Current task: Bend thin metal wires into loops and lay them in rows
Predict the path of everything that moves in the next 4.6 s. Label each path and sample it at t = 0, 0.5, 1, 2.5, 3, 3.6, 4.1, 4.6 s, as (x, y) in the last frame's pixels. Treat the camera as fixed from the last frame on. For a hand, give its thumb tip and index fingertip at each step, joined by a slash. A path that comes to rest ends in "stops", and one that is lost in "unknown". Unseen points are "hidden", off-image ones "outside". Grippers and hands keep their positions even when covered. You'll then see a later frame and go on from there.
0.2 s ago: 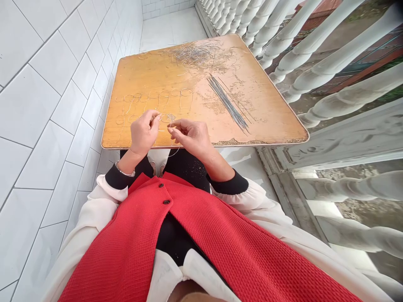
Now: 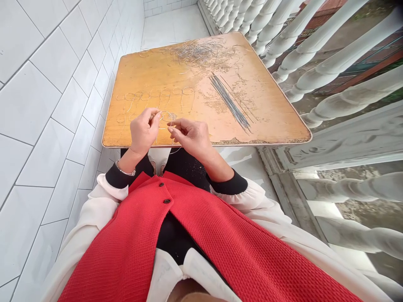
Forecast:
thin metal wire: (172, 123) (166, 123) (167, 124) (158, 125) (158, 126) (171, 134) (173, 127) (173, 127)
left hand: (160, 113)/(161, 117) (161, 115)/(161, 122) (165, 123)/(166, 129) (154, 111)/(153, 117) (154, 104)/(151, 112) (171, 122)/(169, 127) (172, 129)/(173, 131) (171, 126)/(173, 133)
right hand: (164, 128)/(166, 128) (169, 124)/(164, 123) (164, 126)/(160, 122) (158, 133)/(153, 132) (158, 148)/(153, 150) (170, 108)/(171, 118) (173, 107)/(173, 120) (170, 113)/(171, 121)

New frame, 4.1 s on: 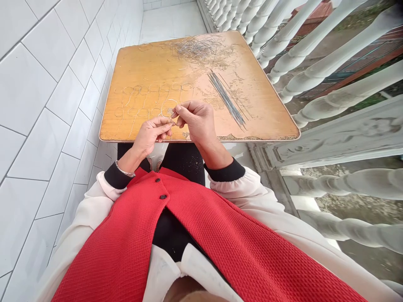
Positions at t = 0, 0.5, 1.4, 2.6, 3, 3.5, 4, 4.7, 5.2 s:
thin metal wire: (173, 122) (173, 121) (174, 123) (175, 124) (180, 125) (182, 122) (176, 121) (174, 128) (171, 123)
left hand: (172, 123)/(172, 125) (170, 121)/(173, 127) (173, 123)/(173, 130) (177, 143)/(178, 141) (179, 144)/(180, 144) (178, 150)/(179, 150) (173, 107)/(170, 110) (174, 121)/(174, 121) (169, 114)/(166, 116)
right hand: (174, 101)/(173, 114) (171, 107)/(171, 116) (171, 111)/(174, 118) (173, 110)/(176, 117) (178, 104)/(180, 114) (183, 101)/(184, 111) (170, 114)/(174, 122) (167, 126)/(170, 128) (168, 128)/(169, 131)

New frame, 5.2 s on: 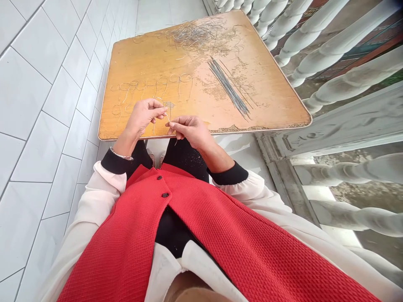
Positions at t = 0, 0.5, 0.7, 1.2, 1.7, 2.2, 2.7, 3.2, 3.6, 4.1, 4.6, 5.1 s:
thin metal wire: (168, 118) (164, 117) (162, 116) (160, 112) (159, 110) (157, 110) (156, 109) (157, 107) (158, 107) (166, 107) (168, 108) (161, 106)
left hand: (166, 110)/(163, 112) (161, 112)/(160, 110) (159, 108)/(159, 107) (157, 105)/(157, 105) (154, 101)/(152, 102) (152, 98)/(149, 100) (152, 97)/(149, 99) (154, 99)/(151, 100) (157, 99)/(155, 99) (164, 103)/(161, 104) (167, 104)/(166, 105) (159, 96)/(157, 96)
right hand: (166, 124)/(167, 127) (168, 128)/(161, 126) (167, 127)/(162, 124) (165, 126)/(163, 122) (168, 126)/(164, 124) (171, 131)/(164, 127) (173, 132)/(170, 134) (173, 137)/(170, 139) (179, 121)/(176, 118) (170, 122)/(166, 125) (168, 117)/(166, 113) (171, 124)/(166, 120)

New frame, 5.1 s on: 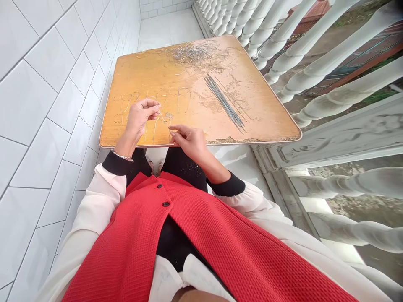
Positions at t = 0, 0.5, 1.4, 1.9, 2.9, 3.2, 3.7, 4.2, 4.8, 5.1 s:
thin metal wire: (162, 116) (167, 117) (168, 107) (169, 112) (166, 104) (165, 107) (165, 105) (168, 108) (167, 107) (167, 112)
left hand: (160, 107)/(159, 107) (166, 111)/(163, 113) (169, 115)/(167, 118) (170, 115)/(168, 118) (175, 112)/(172, 119) (170, 112)/(172, 118) (170, 111)/(174, 113) (172, 112)/(174, 114) (173, 107)/(171, 115) (170, 106)/(169, 115)
right hand: (171, 133)/(166, 129) (168, 134)/(170, 138) (171, 138)/(172, 143) (170, 133)/(168, 129) (173, 132)/(171, 133) (172, 132)/(170, 134) (170, 132)/(171, 136) (168, 136)/(167, 137) stops

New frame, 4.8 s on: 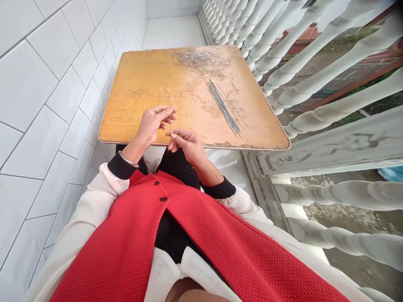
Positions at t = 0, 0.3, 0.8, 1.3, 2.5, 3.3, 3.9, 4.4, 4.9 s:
thin metal wire: (171, 107) (170, 111) (168, 105) (178, 123) (180, 126) (180, 120) stops
left hand: (176, 107)/(174, 115) (174, 106)/(172, 115) (172, 107)/(171, 115) (184, 126)/(180, 132) (179, 130)/(179, 129) (174, 117)/(173, 120) (173, 116)/(171, 122) (171, 118)/(173, 117) (170, 116)/(172, 117)
right hand: (169, 135)/(167, 137) (169, 135)/(166, 137) (168, 143)/(165, 145) (178, 107)/(176, 117) (180, 112)/(182, 120) (179, 113)/(182, 122) (180, 111)/(180, 117) (175, 121)/(175, 118) (178, 118)/(178, 119)

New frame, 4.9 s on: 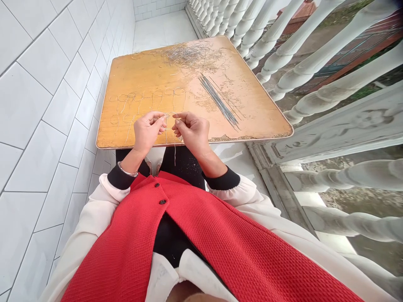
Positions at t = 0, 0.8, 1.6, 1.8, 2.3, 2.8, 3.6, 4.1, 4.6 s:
thin metal wire: (172, 118) (176, 131) (176, 130) (174, 129) (174, 130) (175, 131) (173, 136) (174, 135) (178, 131)
left hand: (164, 117)/(166, 118) (164, 117)/(162, 111) (163, 125)/(163, 126) (163, 123)/(163, 124) (163, 127)/(167, 129) (164, 129)/(170, 132) (165, 122)/(165, 127) (170, 119)/(164, 128) (176, 119)/(173, 125)
right hand: (172, 118)/(172, 118) (171, 124)/(170, 125) (171, 128)/(169, 127) (170, 128)/(169, 127) (173, 124)/(167, 127) (171, 123)/(169, 128) (167, 129)/(169, 135) (167, 130)/(169, 136) (174, 124)/(174, 133)

